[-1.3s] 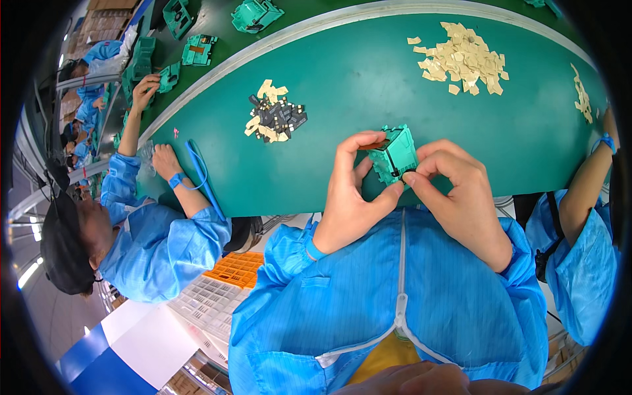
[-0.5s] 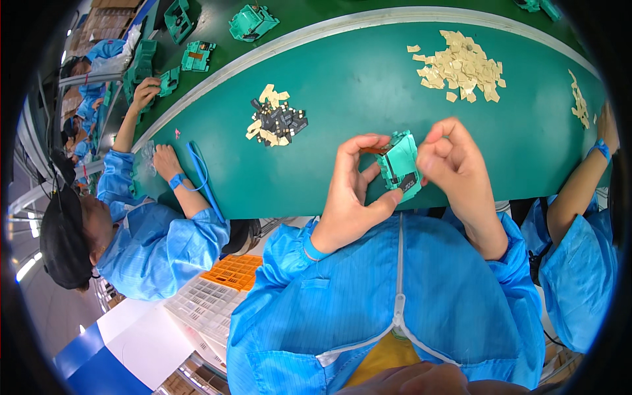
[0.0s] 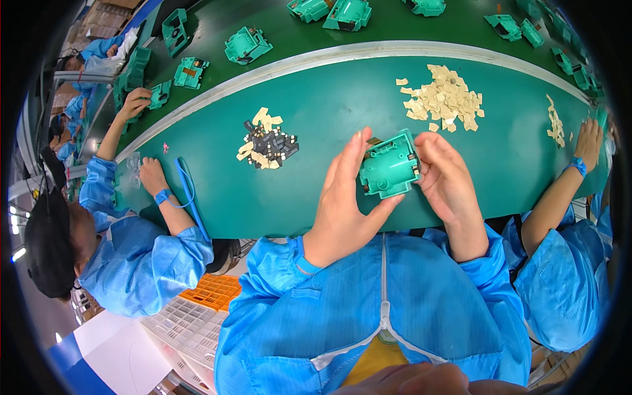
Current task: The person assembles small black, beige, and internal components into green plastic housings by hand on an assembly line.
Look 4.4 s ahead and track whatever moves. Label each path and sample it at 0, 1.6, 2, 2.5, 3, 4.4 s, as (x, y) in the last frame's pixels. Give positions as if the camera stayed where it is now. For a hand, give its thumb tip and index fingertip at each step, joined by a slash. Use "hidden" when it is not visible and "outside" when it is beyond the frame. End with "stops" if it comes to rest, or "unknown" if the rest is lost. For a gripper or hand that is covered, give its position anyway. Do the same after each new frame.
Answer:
green plastic housing: (390, 165) (459, 12) stops
small black adhesive strip: hidden (291, 116) (293, 113) (408, 100) (434, 95) (447, 98)
left hand: (396, 199)/(354, 128) (273, 175)/(260, 164) (283, 171)/(272, 160) (407, 103)/(400, 86) (430, 94)/(423, 81) (441, 106)/(444, 101)
right hand: (424, 146)/(417, 136) (300, 116)/(304, 109) (300, 110)/(304, 105) (414, 109)/(410, 98) (443, 103)/(440, 99) (453, 108)/(448, 102)

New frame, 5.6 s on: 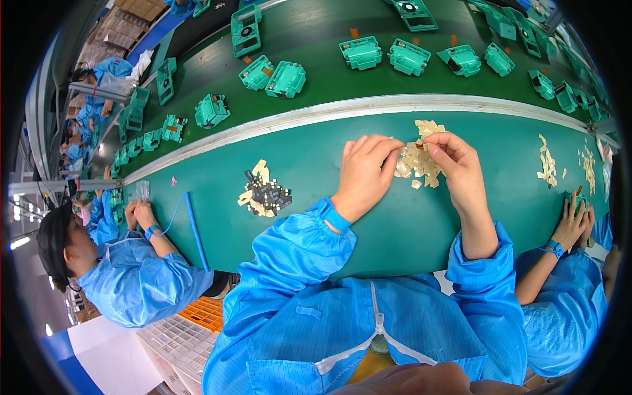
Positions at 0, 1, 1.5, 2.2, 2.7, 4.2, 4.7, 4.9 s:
small black adhesive strip: (420, 145) (419, 153) (426, 159) (434, 159) hidden hidden (467, 155) (486, 134)
left hand: (395, 153)/(398, 148) (409, 157)/(409, 153) (417, 164)/(420, 161) (426, 164)/(428, 161) (428, 161)/(430, 156) (448, 172)/(449, 160) (455, 170)/(456, 157) (453, 166)/(454, 155)
right hand: (430, 146)/(423, 142) (430, 154)/(433, 148) (431, 163)/(432, 160) (439, 165)/(440, 161) (456, 151)/(458, 149) (458, 148)/(460, 165) (474, 146)/(473, 153) (490, 135)/(485, 137)

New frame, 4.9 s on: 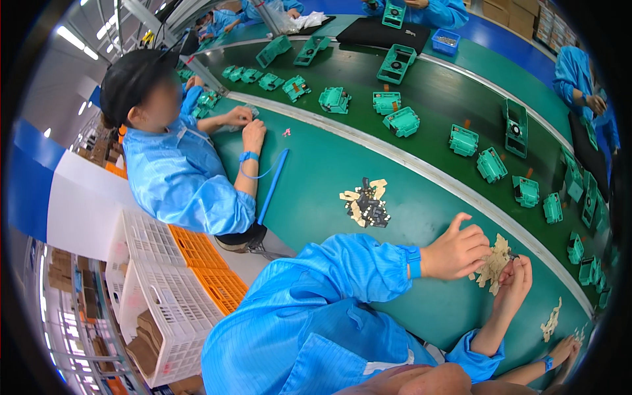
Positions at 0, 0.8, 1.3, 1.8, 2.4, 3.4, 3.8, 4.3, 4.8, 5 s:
green plastic housing: (588, 272) (588, 272) (587, 274) (540, 214) (441, 268) (425, 293) (424, 294) (422, 288) (431, 280) (434, 284)
small black adhesive strip: (515, 257) (533, 235) hidden hidden (480, 291) (452, 309) (445, 305) (460, 277) (450, 299) (447, 305)
left hand: (480, 263)/(486, 255) (467, 293)/(476, 290) (461, 314)/(469, 313) (465, 310)/(478, 308) (414, 277)/(425, 250) (412, 311)/(437, 274) (412, 311)/(436, 279) (404, 317)/(432, 266) (415, 297)/(433, 269) (420, 303)/(439, 284)
right hand: (517, 259)/(513, 259) (526, 245)/(530, 241) (585, 276)/(598, 287) (539, 236)/(570, 220) (445, 300)/(482, 285) (450, 306)/(451, 315) (438, 304)/(445, 311) (438, 307)/(457, 280) (448, 300)/(449, 304) (443, 303)/(448, 310)

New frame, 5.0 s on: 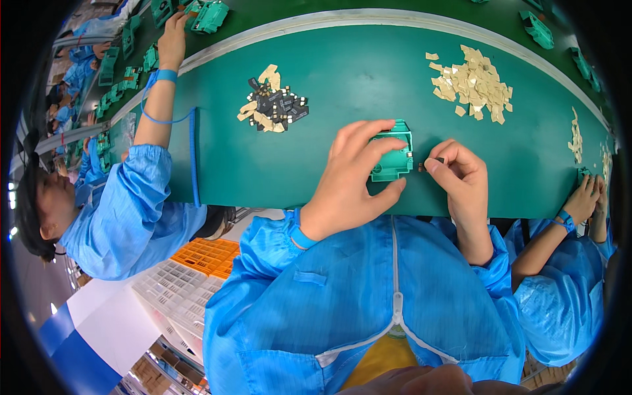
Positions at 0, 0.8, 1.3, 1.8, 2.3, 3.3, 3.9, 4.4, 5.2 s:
small black adhesive strip: (432, 164) (427, 165) (427, 167) (426, 167) (425, 166) (422, 161) stops
left hand: (395, 180)/(403, 145) (398, 167)/(402, 151) (399, 169)/(401, 152) (399, 169)/(403, 151) (399, 169)/(404, 150) (394, 169)/(399, 150) (394, 170)/(398, 151) unknown
right hand: (426, 164)/(436, 170) (418, 169)/(432, 172) (418, 170)/(432, 174) (418, 168)/(431, 174) (417, 171)/(431, 173) (417, 170)/(433, 172) (414, 166)/(428, 167) stops

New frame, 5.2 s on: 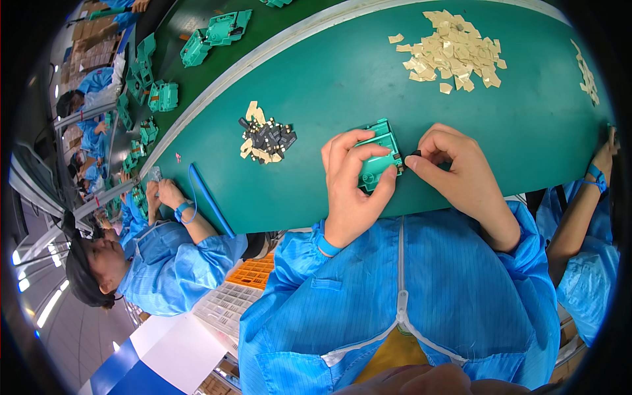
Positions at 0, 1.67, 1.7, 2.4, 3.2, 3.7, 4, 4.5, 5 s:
green plastic housing: (379, 155) (388, 158) (388, 158) (386, 153) (406, 156) (403, 149) outside outside outside
small black adhesive strip: (413, 155) (390, 190) (391, 191) (384, 186) (423, 177) hidden hidden hidden hidden
left hand: (388, 171)/(385, 154) (388, 203)/(367, 168) (388, 203)/(366, 168) (381, 193)/(356, 163) (414, 200)/(367, 156) (405, 188)/(386, 153) (373, 172)/(327, 140) (384, 174)/(358, 147) (387, 179)/(365, 136)
right hand: (411, 162)/(425, 162) (396, 192)/(405, 191) (396, 192)/(404, 191) (392, 188)/(406, 189) (428, 154)/(428, 138) (424, 166)/(426, 122) unknown

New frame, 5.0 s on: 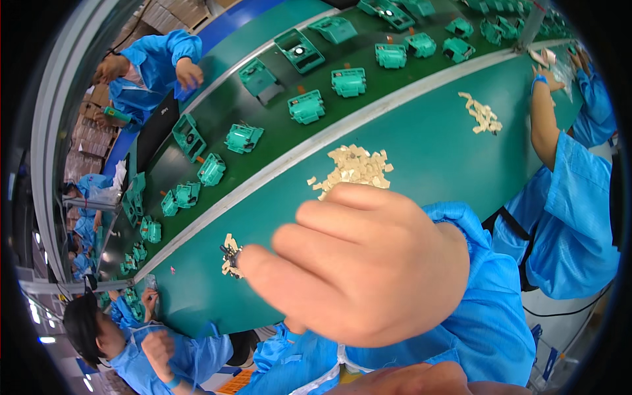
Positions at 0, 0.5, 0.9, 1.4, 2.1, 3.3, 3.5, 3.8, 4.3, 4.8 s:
small black adhesive strip: hidden hidden hidden hidden hidden (341, 170) (346, 180) (362, 163) (367, 155) (369, 156)
left hand: (321, 278)/(300, 252) (318, 278)/(309, 256) (332, 256)/(319, 241) (294, 244)/(281, 237) (274, 247)/(261, 239) (335, 174)/(339, 167) (337, 179)/(335, 170) (297, 168)/(340, 155) (297, 168)/(348, 157) (340, 173)/(345, 172)
right hand: (299, 284)/(271, 262) (384, 269)/(379, 246) (474, 310)/(444, 300) (513, 77)/(506, 42) (344, 187)/(325, 190) (352, 172)/(348, 167) (354, 180)/(350, 177) (365, 158)/(363, 156) (371, 152)/(367, 149) (373, 157)/(369, 154)

